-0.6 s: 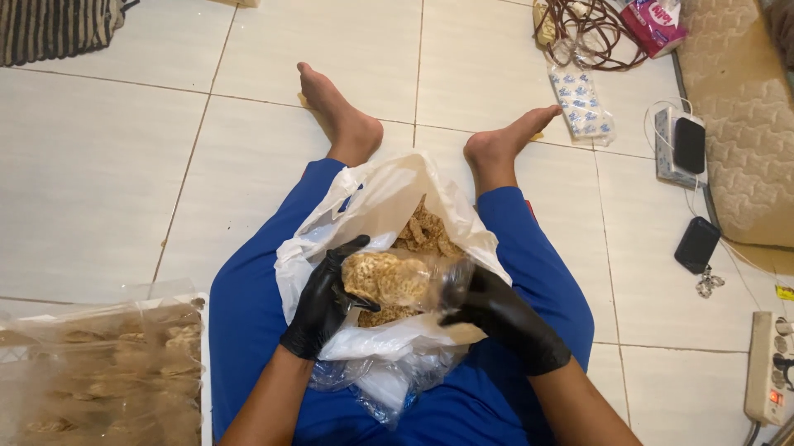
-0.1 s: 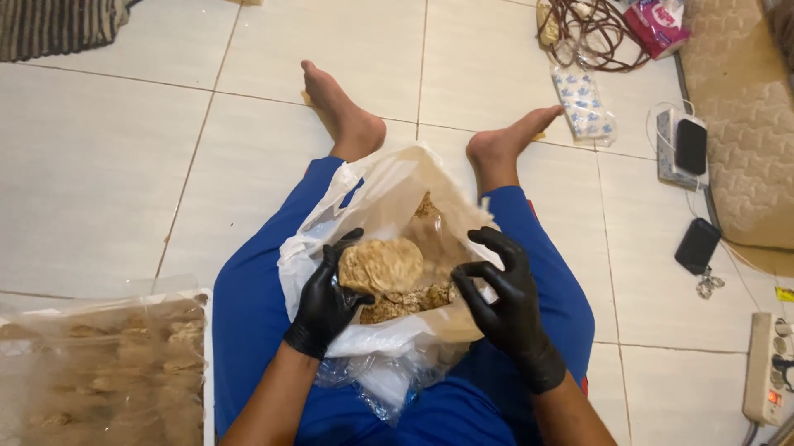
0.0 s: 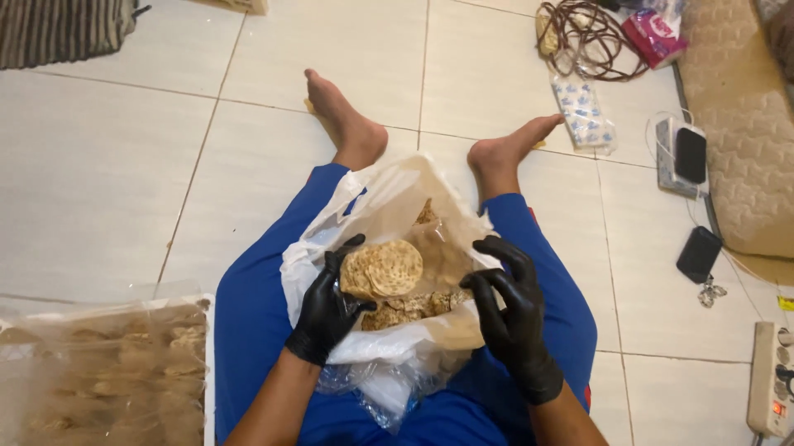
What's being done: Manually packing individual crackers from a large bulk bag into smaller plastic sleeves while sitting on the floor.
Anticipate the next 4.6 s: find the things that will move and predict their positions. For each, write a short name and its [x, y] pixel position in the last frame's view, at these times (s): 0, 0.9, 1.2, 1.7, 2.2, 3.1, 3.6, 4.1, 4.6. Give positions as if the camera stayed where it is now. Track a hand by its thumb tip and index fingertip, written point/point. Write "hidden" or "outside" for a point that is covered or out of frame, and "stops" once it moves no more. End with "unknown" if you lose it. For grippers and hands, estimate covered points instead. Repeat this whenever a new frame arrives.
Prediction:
clear plastic sleeve of round crackers: [391, 269] [393, 277] [390, 276] [398, 283] [339, 284] outside outside hidden hidden
left hand: [329, 248]/[361, 239] [331, 247]/[363, 240] [336, 249]/[368, 247] [336, 254]/[367, 247] [261, 274]/[293, 249] outside outside [46, 324]/[62, 310] [379, 290]/[381, 262]
right hand: [472, 277]/[466, 284] [447, 306]/[447, 288] [455, 308]/[460, 295] [478, 266]/[479, 260] [396, 242]/[391, 232] outside outside [159, 347]/[154, 340] [496, 130]/[492, 121]

